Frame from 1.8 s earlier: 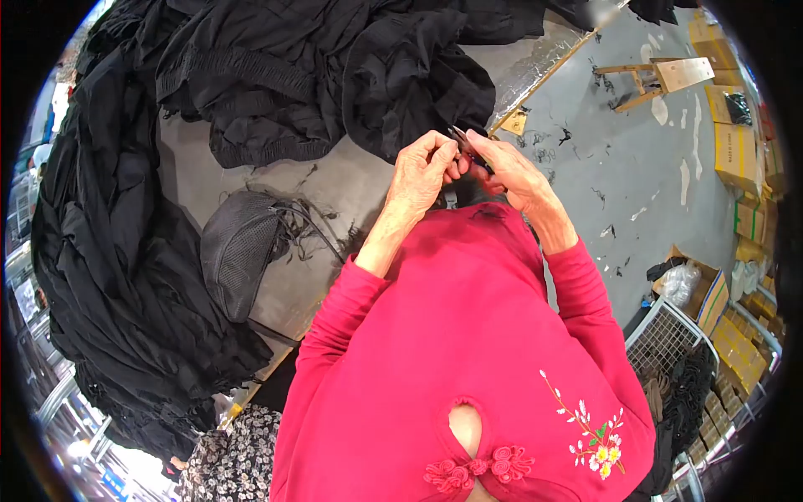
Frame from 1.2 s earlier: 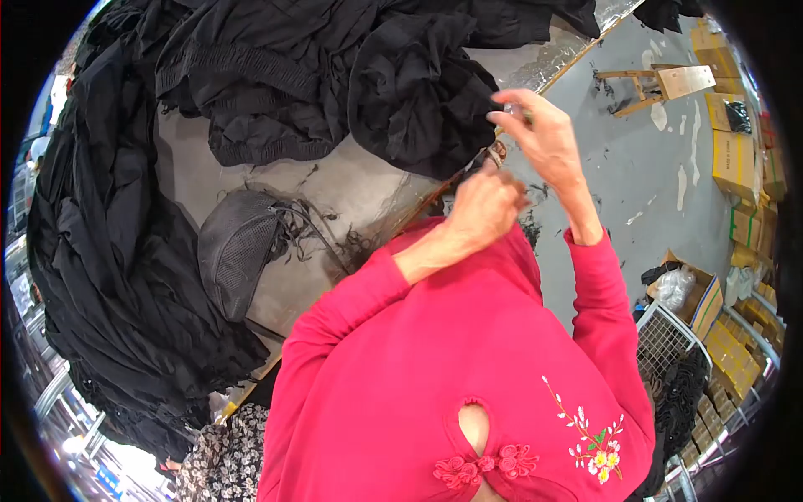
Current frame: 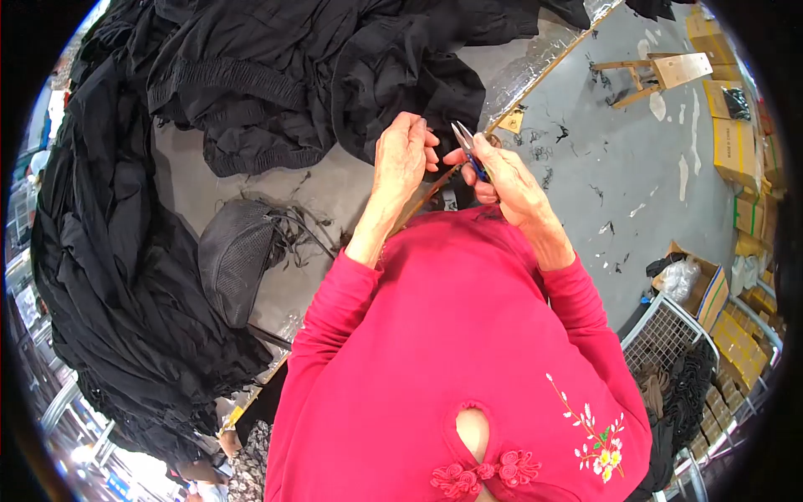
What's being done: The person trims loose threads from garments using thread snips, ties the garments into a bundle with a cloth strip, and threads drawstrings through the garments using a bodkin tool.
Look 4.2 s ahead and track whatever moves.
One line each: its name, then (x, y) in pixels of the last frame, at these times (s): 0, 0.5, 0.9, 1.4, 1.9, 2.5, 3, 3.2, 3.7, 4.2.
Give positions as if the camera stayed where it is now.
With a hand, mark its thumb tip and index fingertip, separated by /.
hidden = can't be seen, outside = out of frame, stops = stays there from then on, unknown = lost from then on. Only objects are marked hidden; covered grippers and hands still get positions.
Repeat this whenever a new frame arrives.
blue-handled thread snips: (469, 151) (440, 141) (479, 162) (451, 159) (501, 118) (429, 92) (437, 134) (437, 112) (435, 57) (484, 82)
black elastic-waist pants: (406, 88) (402, 88) (407, 87) (411, 84) (411, 78) (403, 68) (407, 50) (397, 54) (391, 61) (389, 74)
left hand: (423, 121)/(430, 131) (419, 134)/(426, 146) (415, 120)/(410, 117) (409, 126)/(408, 135) (437, 108)/(421, 103) (425, 54)/(424, 74) (435, 56)/(436, 61) (429, 82)/(425, 70) (429, 87)/(423, 83) (434, 95)/(423, 98)
right hand: (482, 138)/(454, 161) (440, 128)/(442, 160) (481, 152)/(474, 183) (453, 145)/(446, 179) (487, 122)/(482, 138) (443, 105)/(451, 99) (436, 127)/(439, 108) (432, 93)/(434, 70) (415, 74)/(426, 53) (465, 88)/(476, 108)

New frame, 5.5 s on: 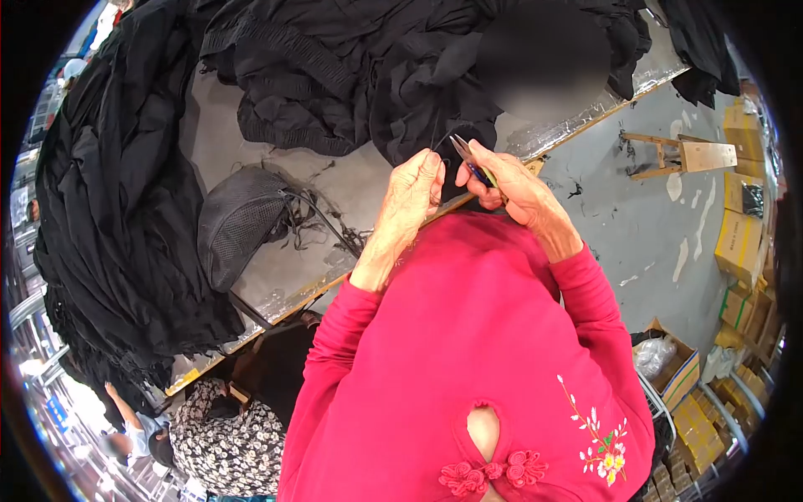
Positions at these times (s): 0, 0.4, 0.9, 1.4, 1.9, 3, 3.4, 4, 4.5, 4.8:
blue-handled thread snips: (473, 162) (481, 155) (488, 97) (584, 131) (532, 112) (543, 56) (488, 44) outside outside hidden
black elastic-waist pants: (433, 107) (432, 109) (435, 113) (443, 99) (462, 89) (446, 100) (450, 105) (457, 97) (386, 69) (372, 49)
left hand: (434, 152)/(439, 181) (427, 160)/(427, 191) (469, 229)/(460, 241) (460, 170)/(453, 175) (484, 83)/(474, 88) (402, 107)/(381, 102) (393, 126)/(394, 122) (370, 168)/(369, 138) (284, 126)/(293, 117) (281, 120)/(288, 109)
right hand: (473, 143)/(469, 181) (487, 147)/(479, 180) (487, 105)/(485, 98) (564, 130)/(562, 137) (547, 113)/(531, 125) (524, 54)/(516, 57) (489, 71)/(457, 47) (587, 92)/(586, 78) outside outside

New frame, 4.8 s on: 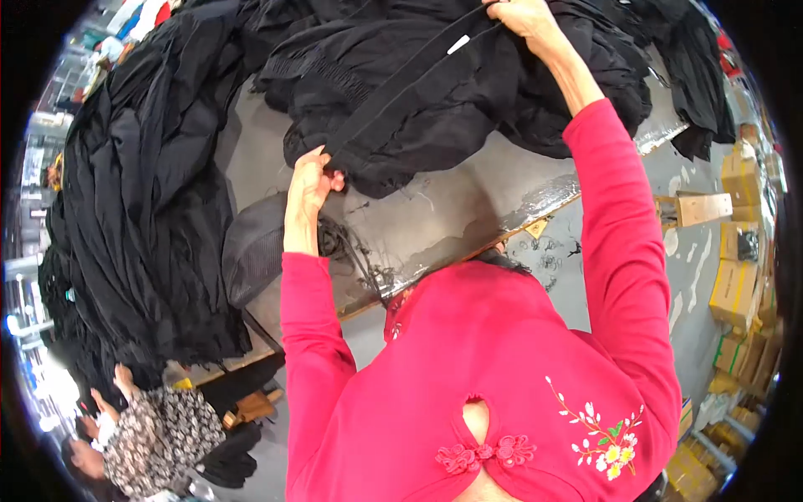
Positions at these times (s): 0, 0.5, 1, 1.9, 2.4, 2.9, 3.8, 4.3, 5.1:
blue-handled thread snips: hidden hidden hidden hidden hidden hidden (580, 201) (551, 251) (600, 195)
black elastic-waist pants: (420, 107) (415, 115) (416, 121) hidden hidden hidden (474, 183) (467, 185) (467, 185)
left hand: (328, 155)/(335, 146) (346, 156)/(340, 153) (410, 256)/(403, 254) unknown
right hand: (499, 13)/(494, 5) outside outside unknown

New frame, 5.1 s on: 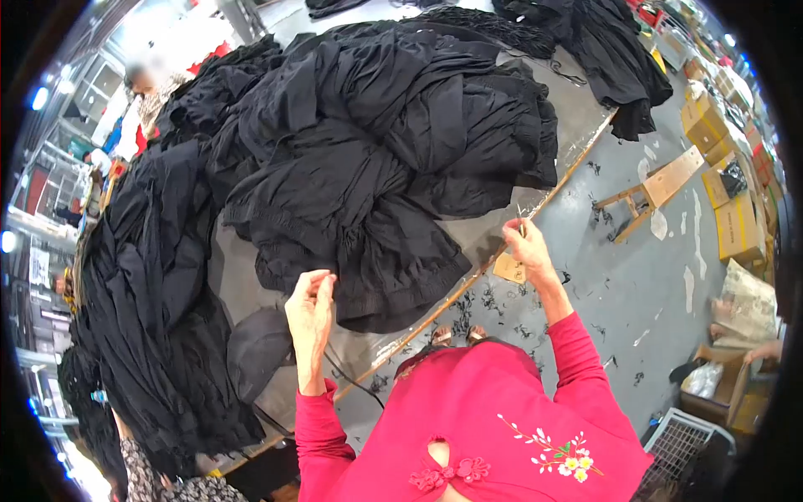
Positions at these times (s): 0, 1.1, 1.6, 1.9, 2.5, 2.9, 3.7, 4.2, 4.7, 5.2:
blue-handled thread snips: (522, 223) hidden (564, 57) (504, 28) (516, 172) (579, 167) hidden hidden (425, 185) (470, 71)
pile of black garments: (395, 125) hidden (475, 105) (422, 94) (459, 90) (461, 99) (406, 108) (392, 100) (399, 93) (379, 103)
right hand: (506, 229)/(506, 228) (604, 155)/(603, 160) (555, 53)/(553, 68) (491, 28)/(490, 39) (522, 173)/(502, 159) (577, 175)/(556, 163) (549, 128)/(535, 138) (457, 174)/(431, 164) (415, 203)/(405, 197) (453, 83)/(449, 78)

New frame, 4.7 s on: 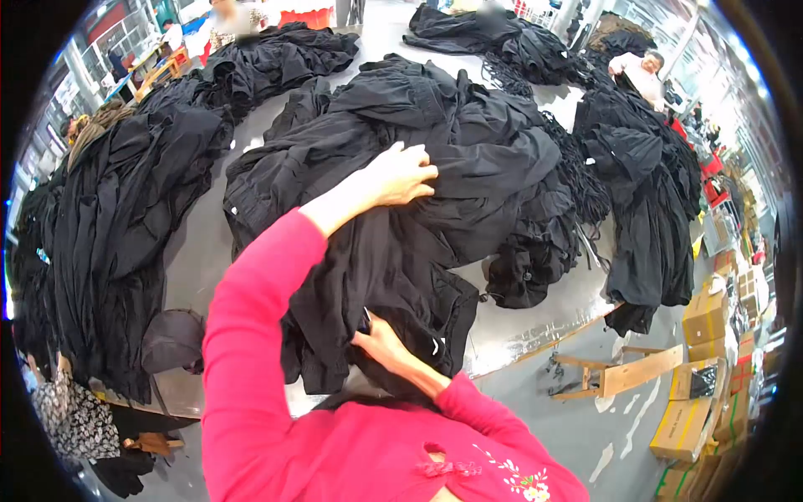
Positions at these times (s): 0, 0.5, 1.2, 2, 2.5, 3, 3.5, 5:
blue-handled thread snips: (369, 319) (487, 231) (368, 256) (393, 259) (235, 161) (252, 181) (249, 185) (263, 140)
pile of black garments: (401, 213) (394, 177) (385, 160) (309, 205) (298, 200) stops
black elastic-waist pants: hidden hidden hidden hidden (226, 190) (245, 176) (232, 181) (255, 167)
left hand: (425, 194)/(428, 173) (336, 134)/(311, 139) (411, 130)/(409, 115) (287, 207)/(276, 207) (270, 237)/(266, 227) (229, 158)/(235, 168) (206, 173)/(210, 179) (254, 198)/(245, 185)
right hand: (348, 333)/(347, 317) (460, 235)/(462, 223) (359, 262)/(361, 242) (382, 261)/(381, 245) (232, 179)/(235, 170) (245, 192)/(246, 187) (240, 192)/(243, 185) (256, 155)/(260, 154)

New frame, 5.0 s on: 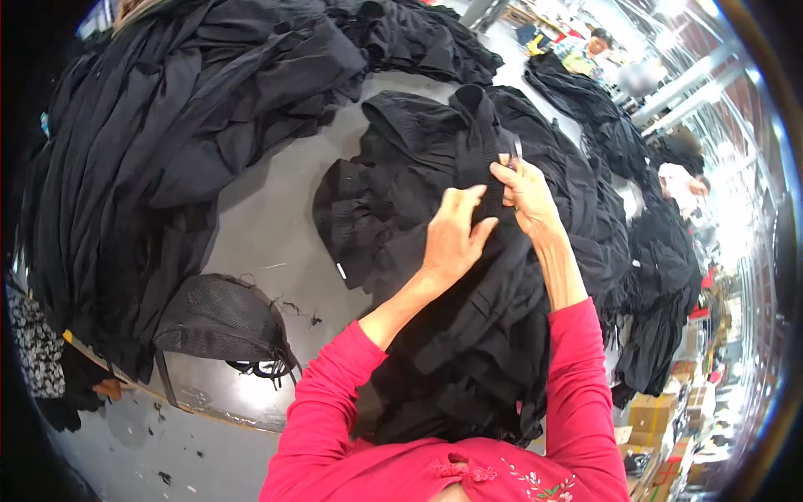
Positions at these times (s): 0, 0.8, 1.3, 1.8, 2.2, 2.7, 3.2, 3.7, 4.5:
blue-handled thread snips: (513, 158) (586, 268) (584, 221) (597, 233) (607, 242) (567, 247) (563, 248) (573, 243) hidden
black elastic-waist pants: (483, 176) (531, 236) (559, 241) (565, 252) (557, 256) (556, 257) (555, 259) (557, 253) (562, 260)
left hand: (486, 218)/(476, 194) (505, 183)/(484, 163) (558, 226)/(553, 215) (556, 242)/(554, 227) (555, 246)/(553, 235) (553, 244)/(552, 232) (552, 249)/(551, 239) (545, 250)/(546, 244) (555, 244)/(554, 231)
right hand: (493, 166)/(497, 167) (575, 264)/(577, 266) (566, 220)/(563, 218) (574, 238)/(589, 227) (603, 238)/(590, 247) (561, 252)/(569, 249) (560, 248)/(562, 248) (562, 242)/(575, 226) (578, 283)/(568, 285)

